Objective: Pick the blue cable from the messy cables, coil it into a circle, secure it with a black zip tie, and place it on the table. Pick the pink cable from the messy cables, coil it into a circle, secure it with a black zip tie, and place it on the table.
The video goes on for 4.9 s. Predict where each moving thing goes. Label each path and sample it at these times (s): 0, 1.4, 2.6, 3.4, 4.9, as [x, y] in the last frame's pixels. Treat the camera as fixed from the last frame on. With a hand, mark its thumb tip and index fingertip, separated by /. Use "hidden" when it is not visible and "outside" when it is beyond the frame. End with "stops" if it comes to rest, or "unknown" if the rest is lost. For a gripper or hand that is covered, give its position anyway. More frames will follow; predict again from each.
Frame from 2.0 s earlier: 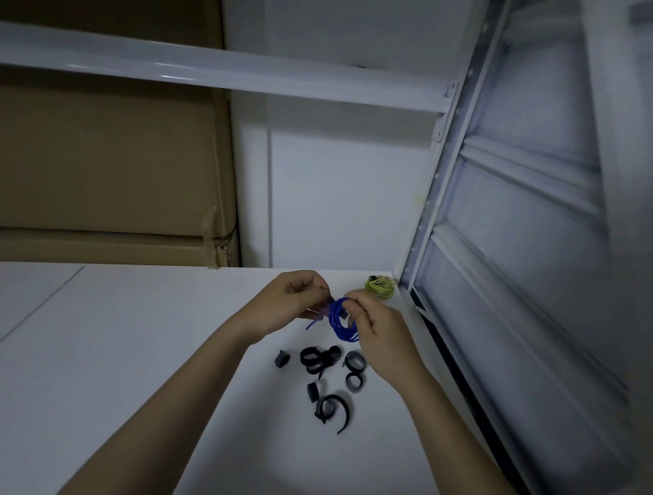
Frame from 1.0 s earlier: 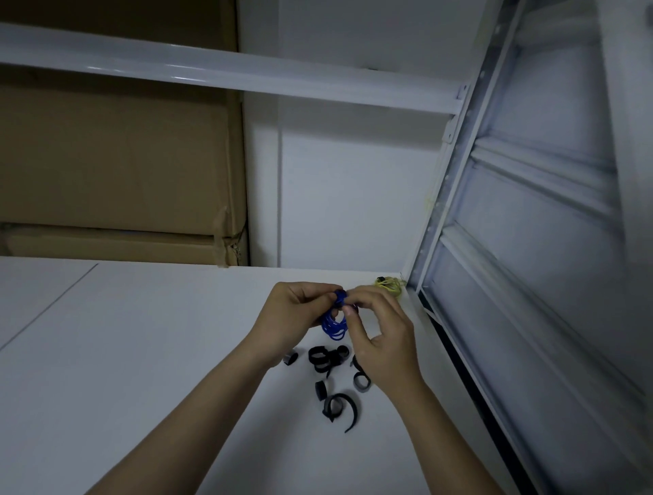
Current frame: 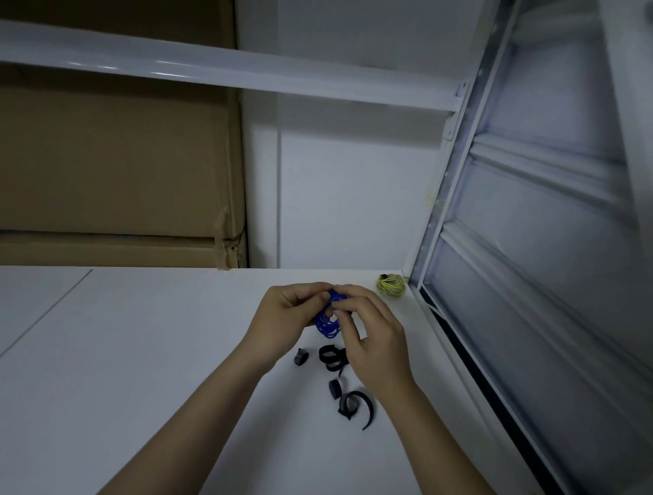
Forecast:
small coiled blue cable: [329, 314] [343, 316] [367, 289] [357, 276] [352, 298]
left hand: [325, 295]/[341, 285] [341, 296]/[356, 286] [365, 285]/[365, 289] [347, 276]/[345, 288] outside
right hand: [342, 307]/[333, 302] [348, 290]/[353, 285] [374, 287]/[366, 278] [390, 291]/[383, 282] [100, 289]/[99, 259]

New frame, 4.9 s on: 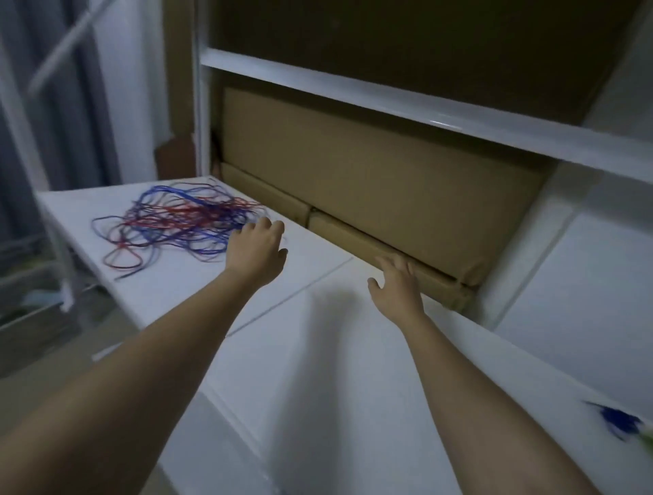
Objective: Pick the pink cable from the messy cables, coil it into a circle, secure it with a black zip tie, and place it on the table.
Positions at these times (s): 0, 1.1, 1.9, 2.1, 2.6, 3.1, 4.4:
pink cable: hidden hidden [145, 172] [147, 151] [173, 111] [170, 51] [191, 140]
left hand: [285, 246]/[276, 226] [120, 164]/[124, 157] [136, 161]/[131, 164] [129, 132]/[125, 137] [136, 83]/[138, 87] [146, 30]/[149, 35] [166, 130]/[180, 142]
right hand: [371, 276]/[377, 254] [139, 187]/[148, 186] [161, 165]/[167, 168] [171, 157]/[178, 162] [206, 159]/[212, 166] [186, 97]/[179, 100] [205, 152]/[215, 138]

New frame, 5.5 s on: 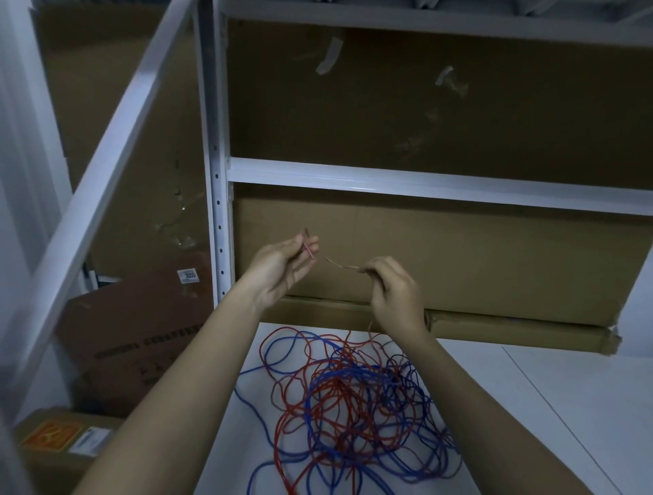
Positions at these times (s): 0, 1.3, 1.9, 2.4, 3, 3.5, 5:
pink cable: [337, 264] [318, 270] [304, 294] [301, 277] [303, 276] [325, 232] [323, 258]
left hand: [302, 241]/[313, 237] [312, 285]/[328, 290] [302, 282]/[315, 289] [297, 256]/[306, 254] [299, 273]/[304, 259] [315, 241]/[315, 256] [321, 250]/[325, 276]
right hand: [377, 277]/[362, 271] [333, 247]/[336, 244] [309, 280]/[303, 282] [299, 308]/[293, 293] [317, 318]/[308, 300] [347, 211]/[352, 220] [332, 249]/[334, 252]

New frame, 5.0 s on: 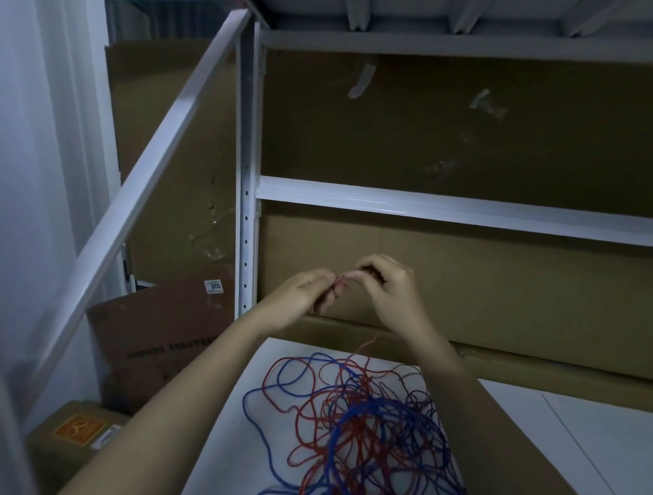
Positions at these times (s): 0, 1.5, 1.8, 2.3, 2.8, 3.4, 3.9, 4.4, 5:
pink cable: [338, 281] [316, 249] [300, 266] [303, 294] [324, 311] [328, 291] [345, 332] [308, 357] [318, 336]
tangled red cable: [347, 424] [347, 424] [347, 424] [347, 424] [347, 424] [347, 424] [347, 424] [340, 469] [337, 410]
long tangled blue cable: [377, 439] [377, 439] [377, 439] [377, 439] [377, 439] [377, 439] [377, 439] outside [346, 445]
left hand: [336, 272]/[338, 299] [296, 248]/[300, 274] [279, 254]/[289, 262] [304, 290]/[315, 293] [316, 292]/[310, 325] [334, 286]/[339, 283] [343, 320]/[338, 343] [304, 336]/[310, 361] [309, 321]/[318, 346]
right hand: [348, 272]/[350, 275] [373, 247]/[365, 257] [349, 278]/[346, 297] [331, 347]/[328, 351] [338, 302]/[328, 305] [325, 338]/[331, 353] [348, 337]/[351, 340] [339, 451]/[333, 429] [332, 367]/[331, 345]

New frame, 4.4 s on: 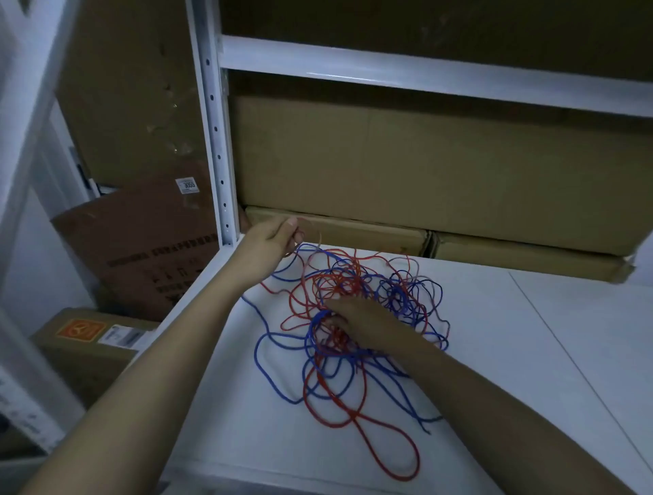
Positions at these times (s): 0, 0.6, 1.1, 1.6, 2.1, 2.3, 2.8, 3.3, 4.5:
pink cable: [298, 235] [307, 214] [307, 127] [315, 50] [298, 114] [284, 117] [307, 172] [298, 167] [312, 213]
tangled red cable: [335, 322] [334, 261] stops
long tangled blue cable: [352, 337] [351, 268] stops
left hand: [292, 214]/[300, 239] [297, 199]/[307, 223] [285, 138]/[298, 168] [294, 68]/[311, 99] [281, 82]/[303, 99] [269, 102]/[292, 90] [310, 167]/[308, 186] [290, 133]/[294, 168] [319, 209]/[308, 225]
right hand: [330, 318]/[324, 303] [322, 247]/[319, 228] [352, 141]/[348, 138] [383, 18]/[369, 9] [352, 126]/[337, 142] [317, 158]/[306, 181] [322, 181]/[313, 182] [317, 200]/[306, 199] [329, 270]/[328, 257]

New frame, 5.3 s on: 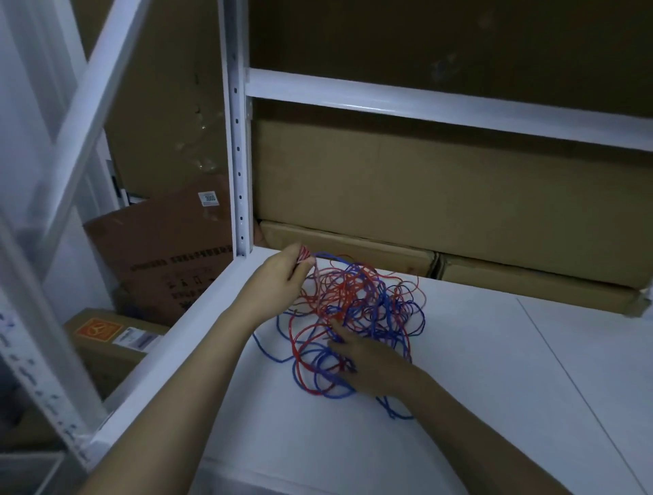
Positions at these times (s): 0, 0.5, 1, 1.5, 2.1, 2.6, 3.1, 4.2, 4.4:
pink cable: [305, 255] [304, 247] [318, 189] [333, 138] [341, 149] [354, 194] [324, 212] [317, 272] [311, 240]
tangled red cable: [337, 311] [356, 306] stops
long tangled blue cable: [362, 327] [371, 346] stops
left hand: [313, 256]/[295, 272] [312, 246]/[299, 265] [318, 184]/[324, 205] [329, 134]/[339, 154] [338, 142]/[347, 162] [352, 171]/[355, 205] [318, 199]/[338, 197] [310, 246]/[322, 272] [300, 222]/[324, 231]
right hand: [332, 369]/[325, 338] [316, 284]/[316, 288] [344, 213]/[339, 214] [371, 146]/[367, 140] [375, 169]/[364, 192] [414, 176]/[408, 176] [349, 257]/[349, 268] [339, 280]/[345, 291] [347, 307]/[355, 317]

